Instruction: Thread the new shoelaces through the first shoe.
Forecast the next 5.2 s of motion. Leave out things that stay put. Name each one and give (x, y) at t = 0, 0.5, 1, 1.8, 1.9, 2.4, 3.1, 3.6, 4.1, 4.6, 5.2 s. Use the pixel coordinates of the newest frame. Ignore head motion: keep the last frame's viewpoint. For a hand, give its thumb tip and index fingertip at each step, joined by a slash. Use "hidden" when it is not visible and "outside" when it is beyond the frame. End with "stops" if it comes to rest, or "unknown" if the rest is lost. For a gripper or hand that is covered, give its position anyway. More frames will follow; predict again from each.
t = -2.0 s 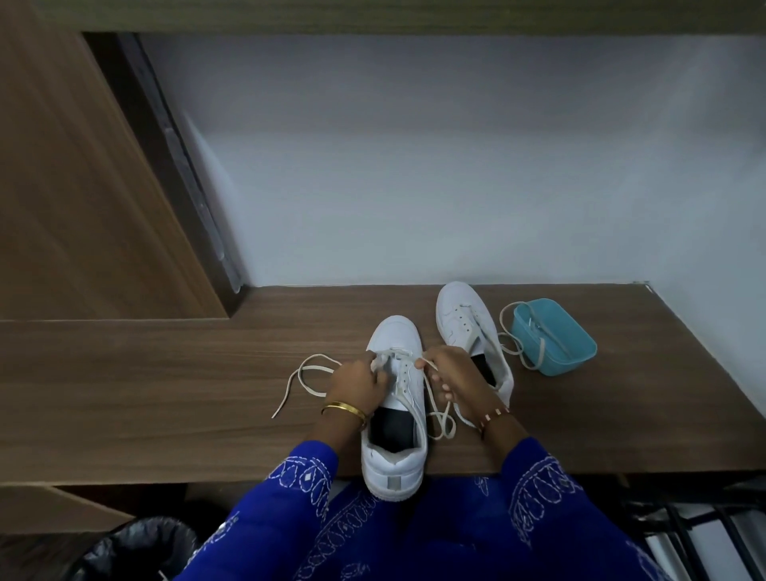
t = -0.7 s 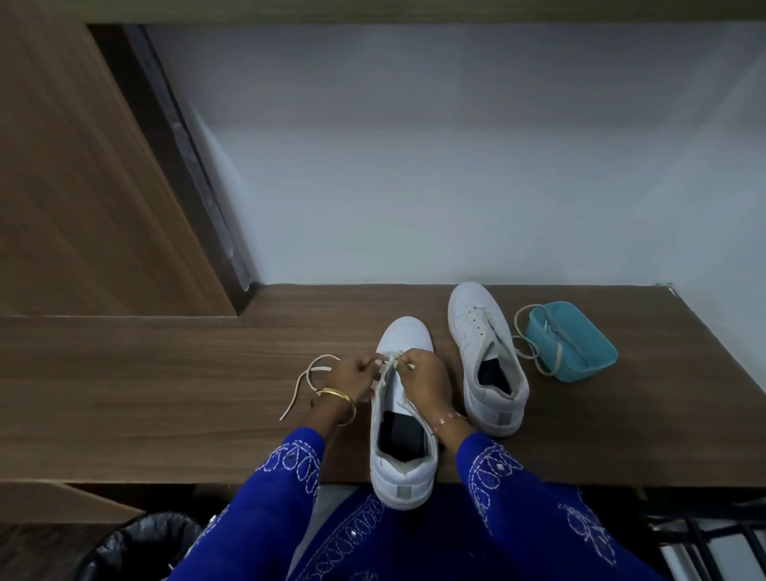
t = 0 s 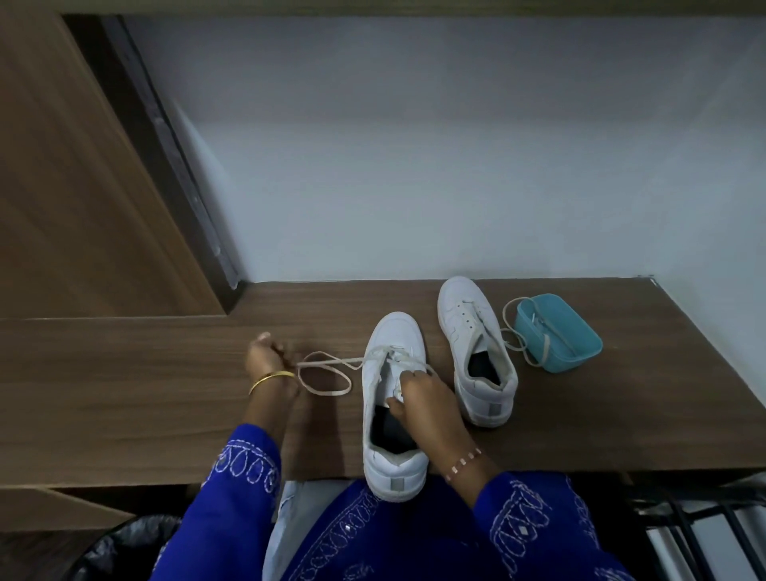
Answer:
cream shoelace: (339, 365) (319, 368) (340, 373) (332, 376) (332, 375) (308, 375) (314, 379) (315, 371) (345, 349) (366, 335) (396, 333)
left hand: (271, 339)/(273, 339) (377, 358)/(372, 369) (298, 330)/(312, 343) (283, 347)/(289, 354) (279, 361)/(286, 363) (366, 374)/(361, 385) (380, 356)/(381, 367) (395, 339)/(396, 335) (366, 264)/(383, 278) (355, 267)/(364, 285) (401, 323)/(402, 340)
right hand: (392, 389)/(402, 380) (390, 388)/(403, 388) (391, 388)/(408, 391) (388, 391)/(406, 398) (390, 391)/(412, 402) (392, 390)/(413, 405) (433, 381)/(443, 396) (437, 376)/(441, 387) (416, 328)/(415, 303) (417, 319)/(416, 336) (404, 297)/(412, 328)

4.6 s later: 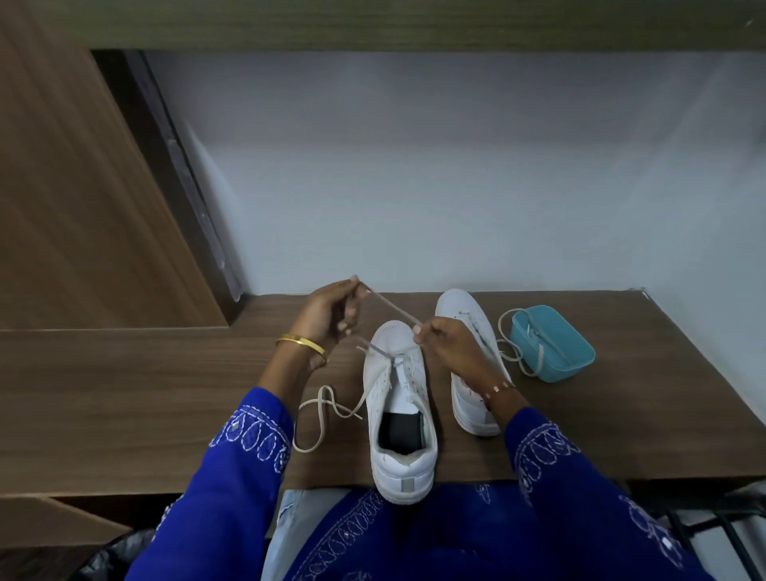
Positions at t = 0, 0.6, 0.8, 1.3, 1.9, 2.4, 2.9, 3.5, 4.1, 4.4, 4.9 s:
cream shoelace: (365, 344) (394, 341) (376, 327) (402, 351) (382, 349) (410, 365) (405, 360) (401, 368) (331, 408) stops
left hand: (355, 278)/(363, 295) (399, 332)/(400, 349) (357, 321)/(365, 337) (395, 343)/(404, 339) (354, 337)/(350, 358) (396, 367)/(409, 369) (398, 356)/(403, 377) (397, 374)/(396, 388) (396, 373)/(400, 389) (404, 375)/(405, 386) (400, 373)/(403, 376)
right hand: (415, 329)/(414, 345) (402, 306)/(409, 336) (429, 318)/(433, 339) (416, 349)/(411, 340) (446, 346)/(430, 345) (428, 354)/(419, 353) (419, 354)/(416, 356) (423, 401)/(417, 383) (426, 401)/(418, 373) stops

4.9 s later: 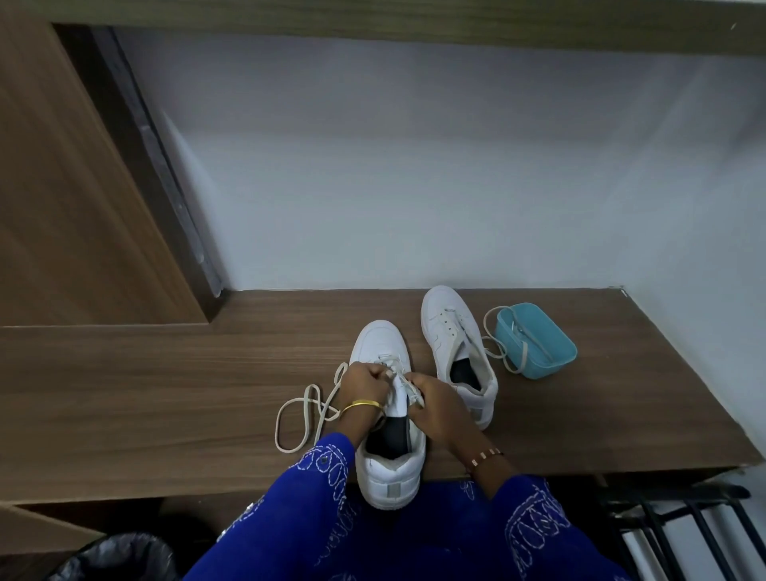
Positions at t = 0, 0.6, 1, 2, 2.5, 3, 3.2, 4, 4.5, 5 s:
cream shoelace: (315, 407) (315, 406) (406, 358) (400, 363) (394, 370) (403, 362) (404, 362) (403, 358) (407, 316) (413, 339)
left hand: (386, 370)/(389, 373) (385, 374)/(394, 369) (392, 387)/(374, 379) (386, 393)/(367, 381) (374, 390)/(375, 381) (368, 387)/(373, 387) (365, 387)/(371, 391) (373, 386)/(375, 387) (407, 364)/(412, 357) (359, 328)/(378, 320)
right hand: (410, 401)/(405, 369) (410, 368)/(407, 374) (464, 308)/(456, 308) (443, 320)/(439, 334) (415, 380)/(414, 388) (439, 321)/(434, 331) (438, 316)/(438, 334) (418, 310)/(421, 335) (407, 236)/(383, 223) (453, 294)/(435, 284)

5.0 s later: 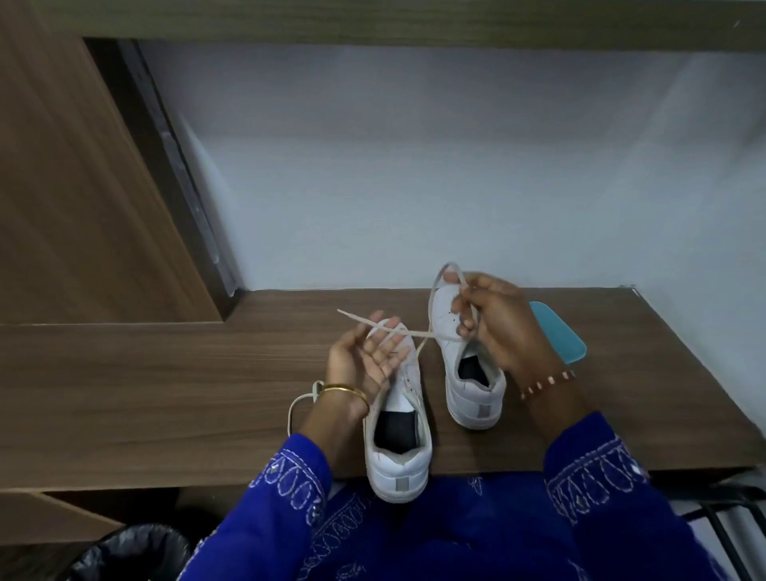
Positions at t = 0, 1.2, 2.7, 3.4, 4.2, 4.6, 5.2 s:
cream shoelace: (421, 334) (393, 367) (371, 370) (372, 378) (370, 376) (331, 385) (307, 403)
left hand: (368, 325)/(387, 316) (375, 388)/(378, 379) (353, 368)/(364, 374) (365, 381)/(360, 400) (369, 381)/(366, 396) (302, 347)/(310, 347) (368, 376)/(367, 384)
right hand: (460, 290)/(442, 281) (407, 368)/(397, 369) (389, 377)/(389, 368) (410, 400)/(408, 408) (409, 398)/(406, 398) (409, 399)/(409, 403) (404, 401)/(408, 404)

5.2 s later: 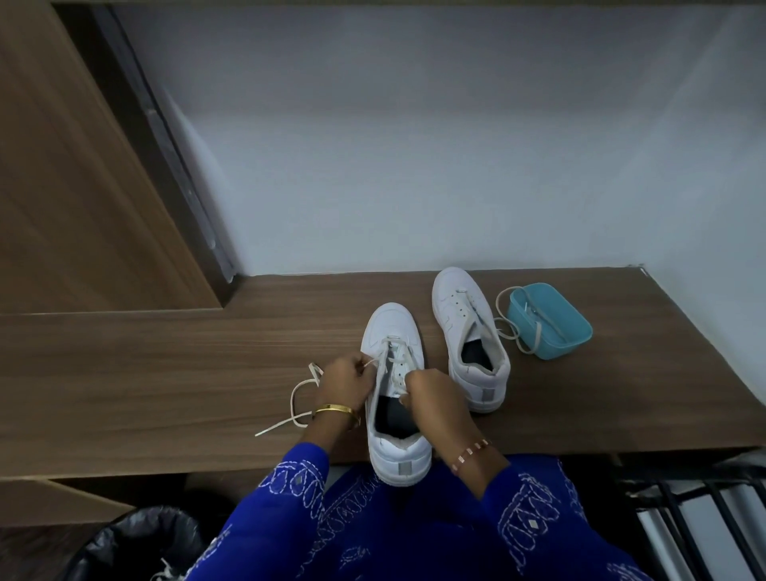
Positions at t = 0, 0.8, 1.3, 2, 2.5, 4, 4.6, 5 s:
cream shoelace: (309, 389) (308, 387) (350, 384) (304, 390) (335, 399) (391, 345) (395, 344) (403, 342)
left hand: (370, 361)/(369, 369) (375, 360)/(373, 379) (335, 350)/(346, 359) (362, 363)/(362, 366) (341, 307)/(350, 320) (382, 339)/(396, 362) (380, 335)/(391, 332) (400, 342)/(409, 344)
right hand: (407, 385)/(411, 388) (406, 388)/(420, 396) (406, 387)/(420, 398) (402, 388)/(419, 399) (400, 377)/(411, 379) (404, 330)/(399, 339) (414, 338)/(402, 338) (410, 333)/(413, 337)

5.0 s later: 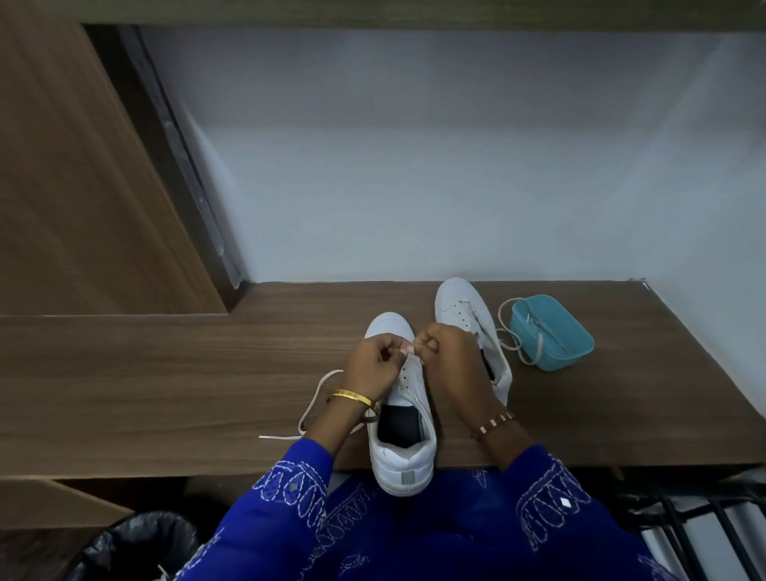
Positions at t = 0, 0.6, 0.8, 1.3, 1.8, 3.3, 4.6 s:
cream shoelace: (406, 350) (392, 353) (392, 360) (311, 408) (311, 410) (413, 363) (398, 371)
left hand: (402, 350)/(411, 352) (389, 354)/(389, 357) (388, 358)/(389, 364) (395, 359)/(394, 363) (395, 365)/(397, 373) (386, 399)/(378, 384) (386, 389)/(381, 381)
right hand: (413, 341)/(416, 345) (425, 347)/(419, 351) (398, 398)/(408, 381) (417, 394)/(412, 384) (421, 390)/(412, 373) (484, 295)/(475, 291) (407, 361)/(419, 379)

